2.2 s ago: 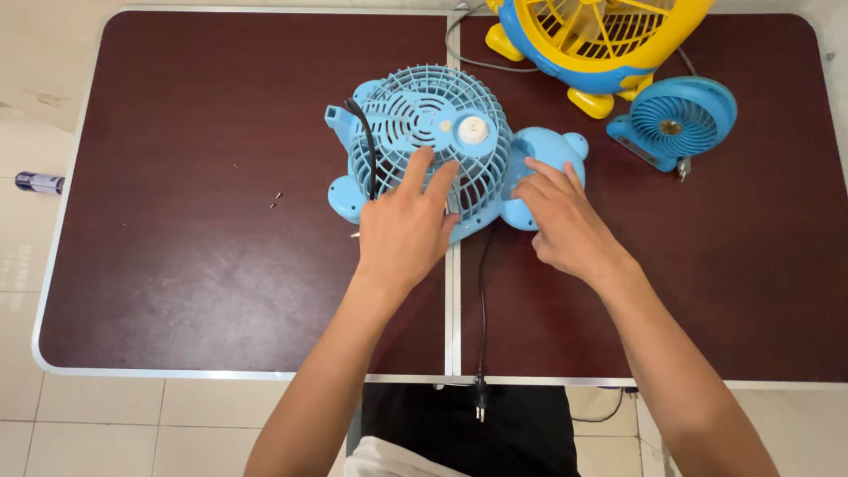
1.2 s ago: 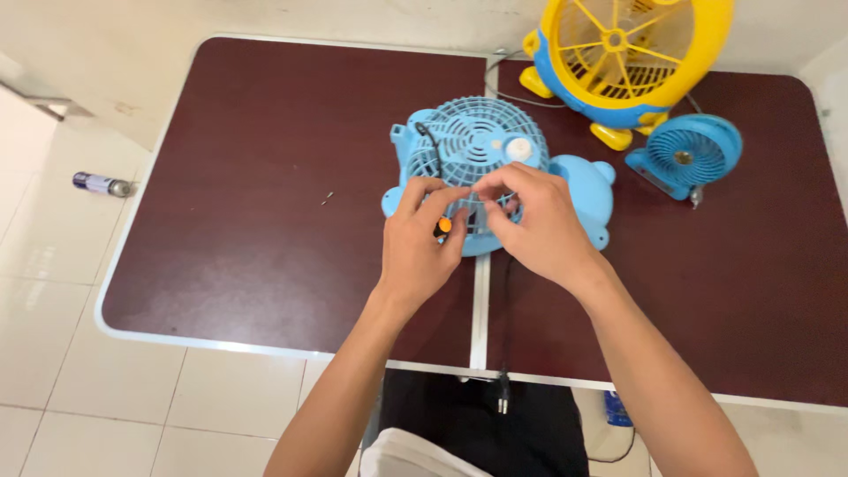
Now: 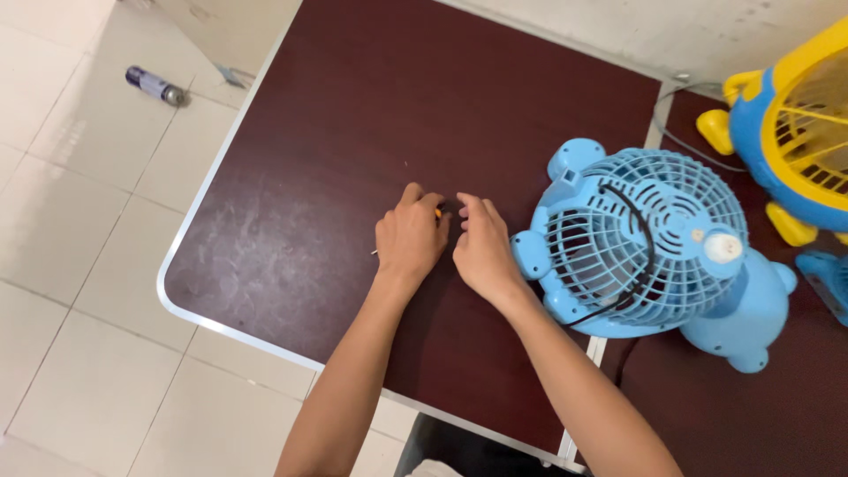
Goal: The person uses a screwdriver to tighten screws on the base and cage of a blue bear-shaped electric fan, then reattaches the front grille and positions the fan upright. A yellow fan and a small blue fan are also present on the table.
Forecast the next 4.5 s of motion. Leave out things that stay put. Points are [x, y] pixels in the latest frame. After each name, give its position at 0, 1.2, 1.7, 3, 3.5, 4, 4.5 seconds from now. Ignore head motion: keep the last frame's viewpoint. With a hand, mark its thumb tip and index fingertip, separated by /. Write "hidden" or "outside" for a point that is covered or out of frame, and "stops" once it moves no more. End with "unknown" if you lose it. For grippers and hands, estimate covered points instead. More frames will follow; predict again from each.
blue bear-shaped fan: [652, 246] [652, 246] [652, 246] [709, 246] [730, 252] [775, 268] [775, 268]
orange and black screwdriver: [436, 215] [499, 204] outside [769, 346] [772, 345] [828, 315] outside
left hand: [446, 216]/[439, 202] [550, 205]/[557, 190] outside [755, 339]/[757, 331] [765, 340]/[771, 331] [834, 333]/outside outside
right hand: [471, 235]/[460, 196] [562, 227]/[564, 207] outside [774, 349]/[800, 322] [774, 346]/[802, 322] [815, 344]/[831, 328] [805, 339]/[808, 328]

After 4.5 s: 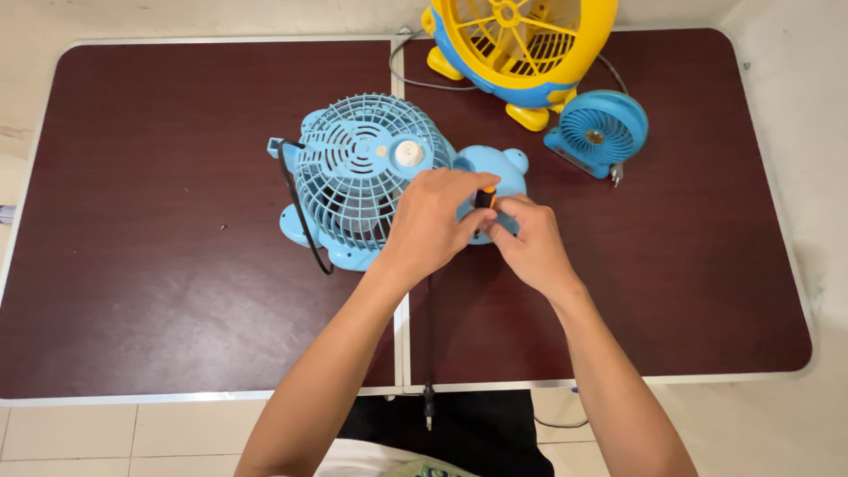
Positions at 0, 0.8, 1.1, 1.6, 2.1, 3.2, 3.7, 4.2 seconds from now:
orange and black screwdriver: [485, 200] [494, 208] [496, 212] stops
left hand: [491, 218]/[496, 179] [491, 221]/[507, 194] [492, 225]/[511, 204] [504, 221]/[508, 205] [519, 229]/[516, 210] [514, 225]/[503, 213] [496, 220]/[507, 208] [517, 226]/[508, 212]
right hand: [483, 223]/[483, 213] [485, 224]/[491, 210] [486, 224]/[498, 208] [494, 237]/[489, 218] [486, 234]/[493, 217] stops

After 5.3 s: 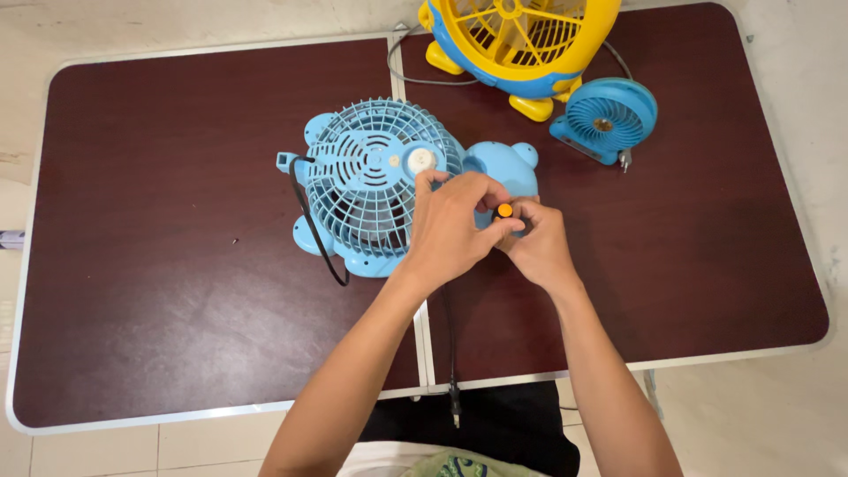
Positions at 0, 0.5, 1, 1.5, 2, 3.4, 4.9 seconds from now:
left hand: [520, 226]/[501, 205] [498, 220]/[507, 207] [515, 220]/[500, 208] [513, 220]/[509, 192] [505, 221]/[515, 209] [511, 209]/[491, 198] [499, 224]/[501, 208]
right hand: [488, 233]/[509, 230] [496, 236]/[493, 227] [489, 236]/[495, 222] [498, 229]/[494, 221] [491, 238]/[490, 215] [491, 228]/[485, 220] [490, 230]/[483, 216]

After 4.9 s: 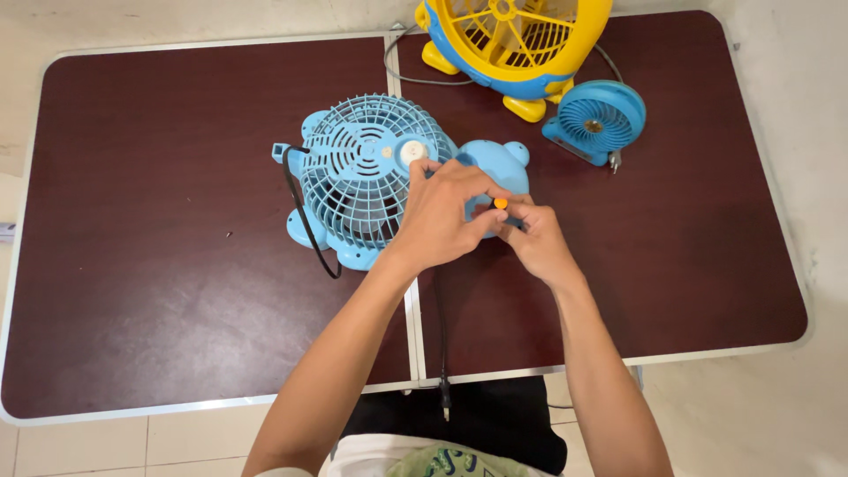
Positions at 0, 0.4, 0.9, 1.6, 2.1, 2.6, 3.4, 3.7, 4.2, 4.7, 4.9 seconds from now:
left hand: [502, 218]/[503, 202] [514, 201]/[489, 195] [501, 210]/[511, 200] [495, 211]/[503, 204] [519, 209]/[496, 194] [503, 215]/[508, 206] [499, 218]/[513, 204] [512, 212]/[503, 190] [494, 213]/[504, 203] [503, 211]/[500, 199] [492, 214]/[511, 202]
right hand: [491, 224]/[484, 211] [491, 222]/[486, 214] [488, 226]/[488, 214] [482, 230]/[493, 216] [493, 222]/[492, 214] [486, 231]/[491, 200] [490, 227]/[488, 209] [491, 223]/[493, 209] [487, 231]/[485, 214] [487, 221]/[496, 213] [478, 222]/[504, 219]

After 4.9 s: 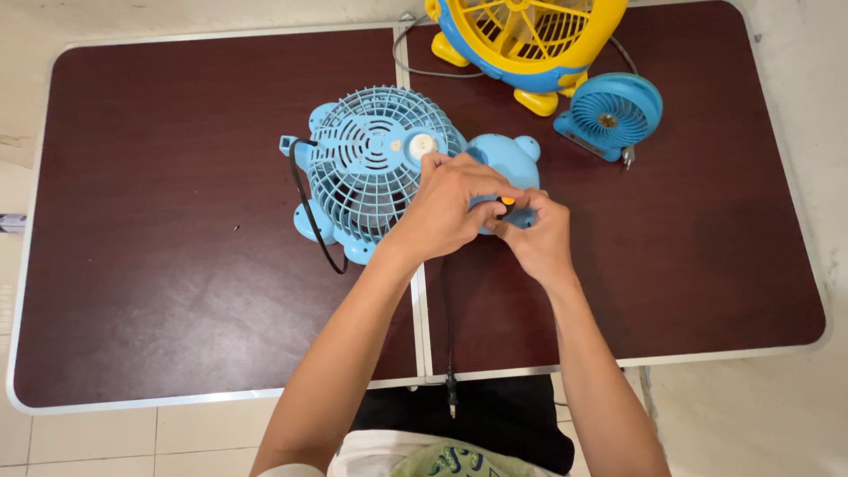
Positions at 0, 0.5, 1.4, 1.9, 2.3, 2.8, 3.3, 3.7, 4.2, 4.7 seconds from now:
orange and black screwdriver: [506, 204] [505, 202] [505, 201] [499, 200] [503, 198] [497, 205] [411, 179] [294, 201] [133, 267] [176, 259]
left hand: [498, 212]/[518, 201] [520, 211]/[507, 197] [516, 206]/[500, 200] [511, 210]/[502, 187] [512, 204]/[497, 200] [504, 221]/[507, 180] [399, 167]/[367, 139] [275, 194]/[225, 147] [132, 260]/[99, 225] [186, 262]/[178, 255]
right hand: [484, 220]/[510, 217] [491, 221]/[493, 210] [495, 223]/[499, 208] [496, 223]/[494, 209] [495, 218]/[496, 202] [492, 219]/[493, 209] [458, 214]/[452, 198] [354, 238]/[362, 231] [206, 301]/[208, 294] [234, 269]/[217, 248]

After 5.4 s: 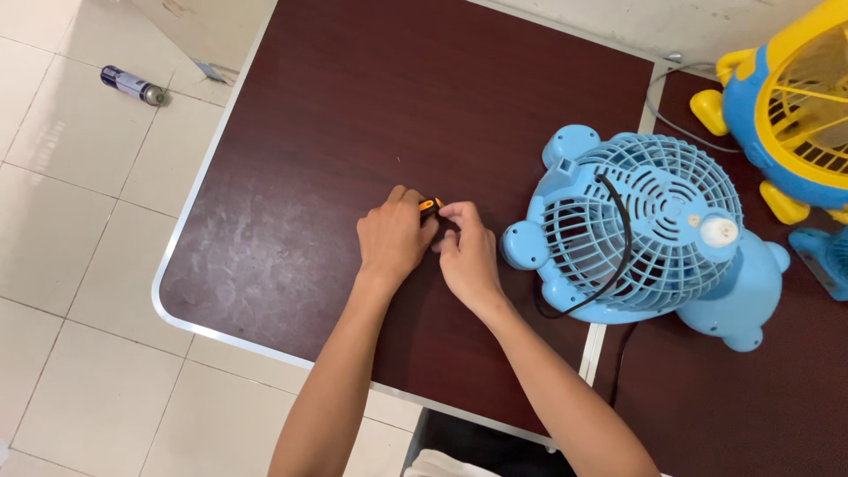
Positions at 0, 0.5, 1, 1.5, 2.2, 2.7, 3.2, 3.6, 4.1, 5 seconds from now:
blue bear-shaped fan: [649, 232] [649, 232] [642, 220] [626, 205] [575, 181] [572, 174] [567, 162] [569, 161] [591, 159] [632, 217]
orange and black screwdriver: [425, 208] [451, 207] [550, 163] [537, 176] [521, 266] [528, 272] [533, 304] [533, 305] [516, 278] [548, 196]
left hand: [431, 216]/[418, 208] [466, 216]/[462, 203] [575, 169]/[573, 150] [566, 177]/[555, 178] [552, 254]/[544, 249] [558, 257]/[550, 253] [561, 284]/[553, 279] [561, 285]/[551, 281] [541, 259]/[537, 256] [577, 189]/[576, 185]
right hand: [450, 228]/[444, 209] [484, 216]/[476, 196] [609, 241]/[650, 199] [653, 239]/[672, 190] [661, 203]/[667, 170] [665, 187]/[681, 170] [667, 197]/[686, 176] [671, 201]/[691, 179] [677, 197]/[694, 192] [700, 286]/[718, 279]

